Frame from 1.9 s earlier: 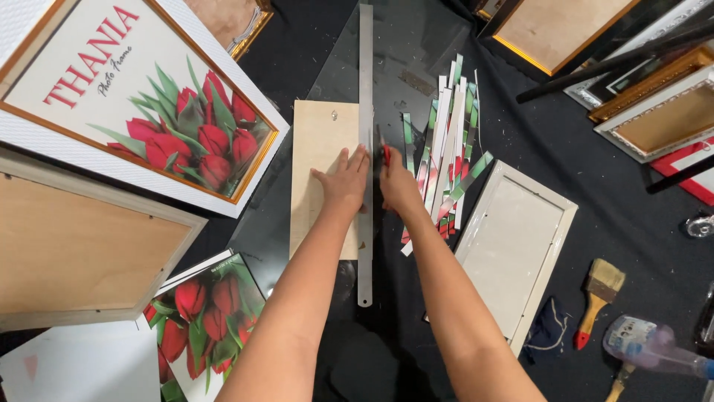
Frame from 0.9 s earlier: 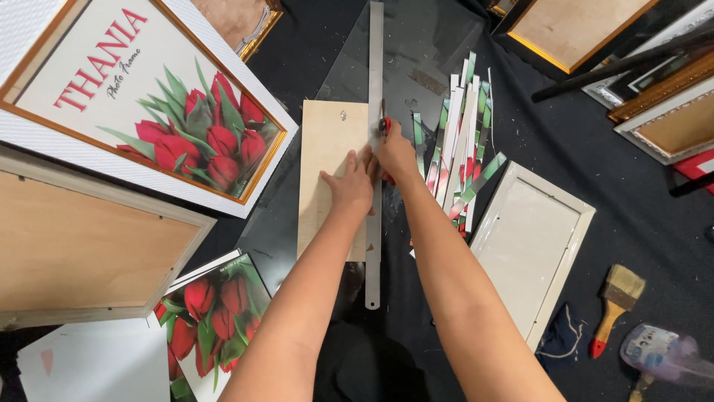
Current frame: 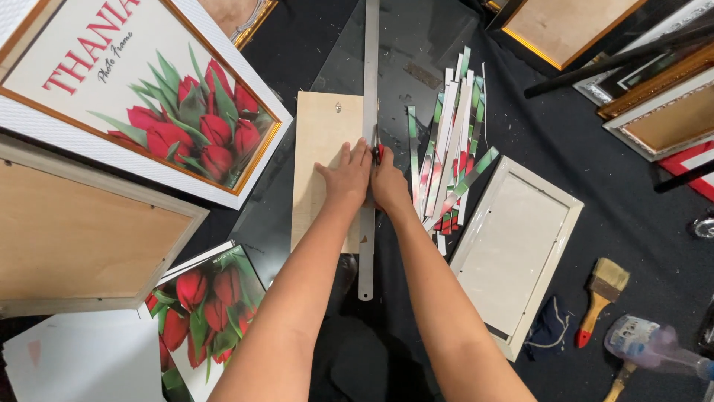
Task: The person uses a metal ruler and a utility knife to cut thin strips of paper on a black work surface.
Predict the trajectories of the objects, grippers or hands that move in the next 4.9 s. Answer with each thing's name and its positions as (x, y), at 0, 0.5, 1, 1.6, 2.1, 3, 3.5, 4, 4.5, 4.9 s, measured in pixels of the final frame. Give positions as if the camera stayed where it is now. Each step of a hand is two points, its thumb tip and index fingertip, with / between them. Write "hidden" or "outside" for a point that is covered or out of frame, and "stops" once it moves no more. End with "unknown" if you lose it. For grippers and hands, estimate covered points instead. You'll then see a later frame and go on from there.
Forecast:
red utility knife: (378, 153) (380, 188) (383, 121) (380, 139) (380, 169) (379, 215) (377, 227) (394, 218) (382, 122) (379, 142)
left hand: (348, 191)/(369, 152) (357, 198)/(371, 150) (361, 208)/(367, 153) (356, 197)/(370, 151) (356, 184)/(370, 151) (363, 204)/(369, 151) (363, 204)/(369, 150) (362, 204)/(369, 150) (361, 207)/(368, 151) (354, 200)/(368, 151)
right hand: (376, 168)/(382, 150) (378, 204)/(385, 185) (380, 134)/(387, 120) (378, 153)/(385, 137) (377, 184)/(384, 168) (380, 230)/(383, 211) (381, 245)/(384, 228) (387, 237)/(392, 219) (377, 135)/(384, 121) (377, 156)/(382, 142)

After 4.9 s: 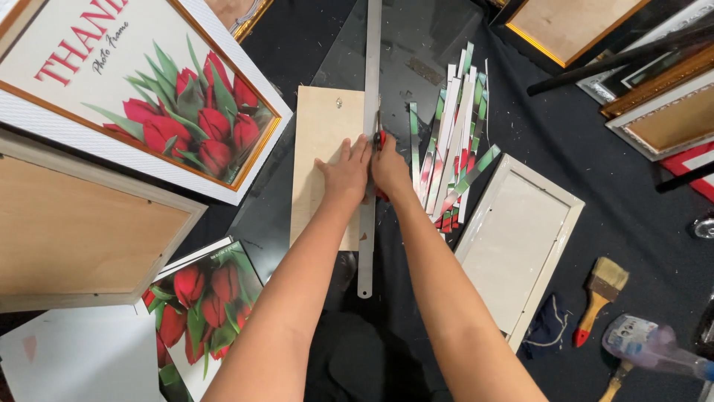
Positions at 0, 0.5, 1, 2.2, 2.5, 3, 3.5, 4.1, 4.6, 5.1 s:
red utility knife: (380, 138) (380, 186) (379, 202) (383, 119) (380, 117) (379, 169) (377, 221) (388, 127) (379, 126) (378, 189)
right hand: (378, 153)/(383, 139) (376, 200)/(381, 183) (379, 219)/(383, 202) (377, 133)/(385, 129) (378, 132)/(384, 127) (376, 186)/(378, 182) (377, 241)/(379, 230) (380, 143)/(385, 137) (376, 140)/(382, 138) (374, 208)/(379, 204)

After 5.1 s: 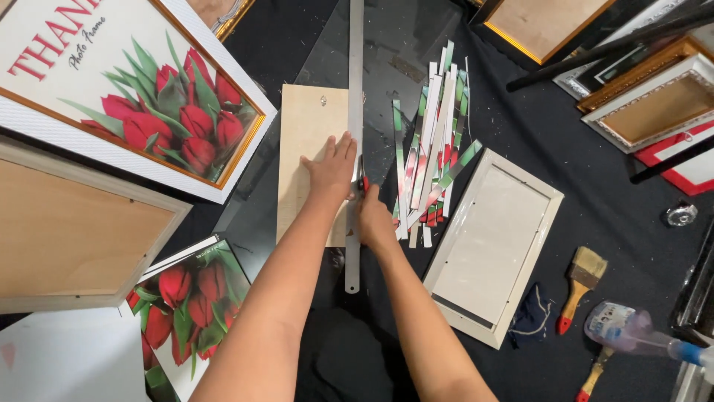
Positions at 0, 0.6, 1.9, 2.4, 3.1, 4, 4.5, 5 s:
red utility knife: (364, 184) (381, 170) (364, 217) (405, 153) (365, 118) (367, 228) (393, 140) (371, 170)
right hand: (360, 203)/(365, 199) (369, 185)/(375, 179) (363, 235)/(364, 231) (397, 165)/(395, 166) (363, 133)/(368, 133) (367, 247)/(367, 246) (361, 163)/(393, 147) (366, 186)/(371, 178)

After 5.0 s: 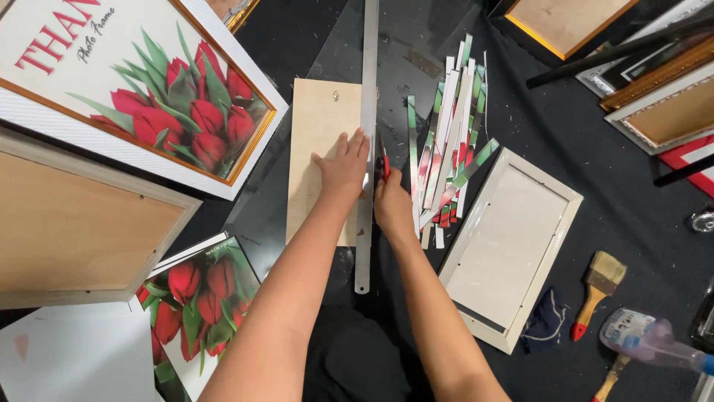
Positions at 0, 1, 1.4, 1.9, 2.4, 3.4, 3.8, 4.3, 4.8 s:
red utility knife: (385, 166) (381, 180) (380, 182) (385, 126) (378, 112) (376, 210) (397, 157) (381, 110) (378, 134)
right hand: (379, 183)/(384, 175) (378, 198)/(382, 188) (375, 199)/(378, 190) (377, 141)/(388, 125) (372, 130)/(384, 109) (372, 235)/(379, 210) (389, 174)/(399, 152) (379, 124)/(386, 107) (372, 149)/(380, 133)

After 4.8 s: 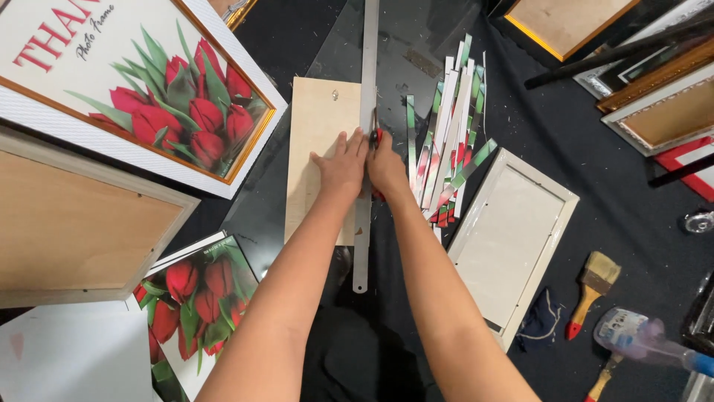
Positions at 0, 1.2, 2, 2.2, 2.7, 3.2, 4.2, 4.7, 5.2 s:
red utility knife: (377, 135) (377, 108) (385, 183) (389, 141) (378, 106) (377, 142) (380, 161) (387, 148) (378, 105)
right hand: (371, 150)/(379, 134) (374, 122)/(380, 106) (380, 199)/(386, 177) (385, 154)/(391, 138) (378, 119)/(383, 104) (373, 155)/(378, 138) (378, 175)/(383, 159) (381, 162)/(387, 145) (373, 118)/(379, 105)

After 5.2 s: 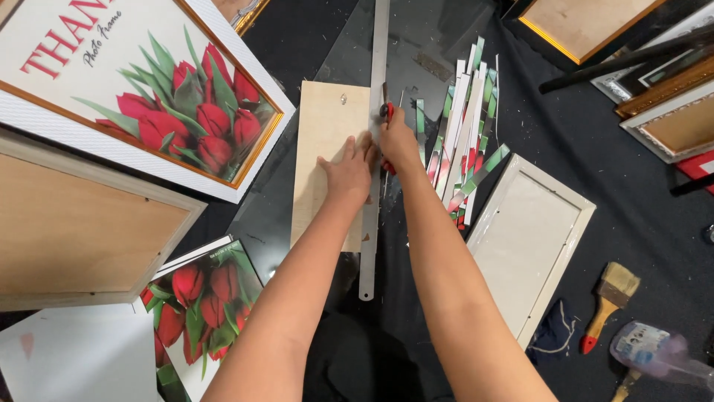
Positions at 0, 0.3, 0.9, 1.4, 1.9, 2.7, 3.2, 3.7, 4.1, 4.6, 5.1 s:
red utility knife: (387, 112) (388, 117) (385, 158) (401, 144) (385, 158) (397, 180) (386, 178) (393, 225) (382, 211) (423, 243) (416, 262)
left hand: (367, 206)/(370, 155) (364, 204)/(374, 148) (366, 175)/(375, 146) (365, 204)/(375, 148) (360, 197)/(372, 149) (365, 202)/(375, 147) (354, 193)/(374, 149) (367, 203)/(375, 147) (364, 204)/(374, 148) (367, 201)/(379, 155) (376, 214)/(370, 190)
right hand: (382, 125)/(388, 112) (382, 131)/(388, 114) (382, 172)/(387, 155) (394, 158)/(399, 142) (380, 174)/(386, 155) (394, 195)/(400, 176) (382, 193)/(387, 174) (392, 243)/(395, 223) (379, 228)/(383, 208) (415, 257)/(422, 238) (407, 273)/(416, 257)

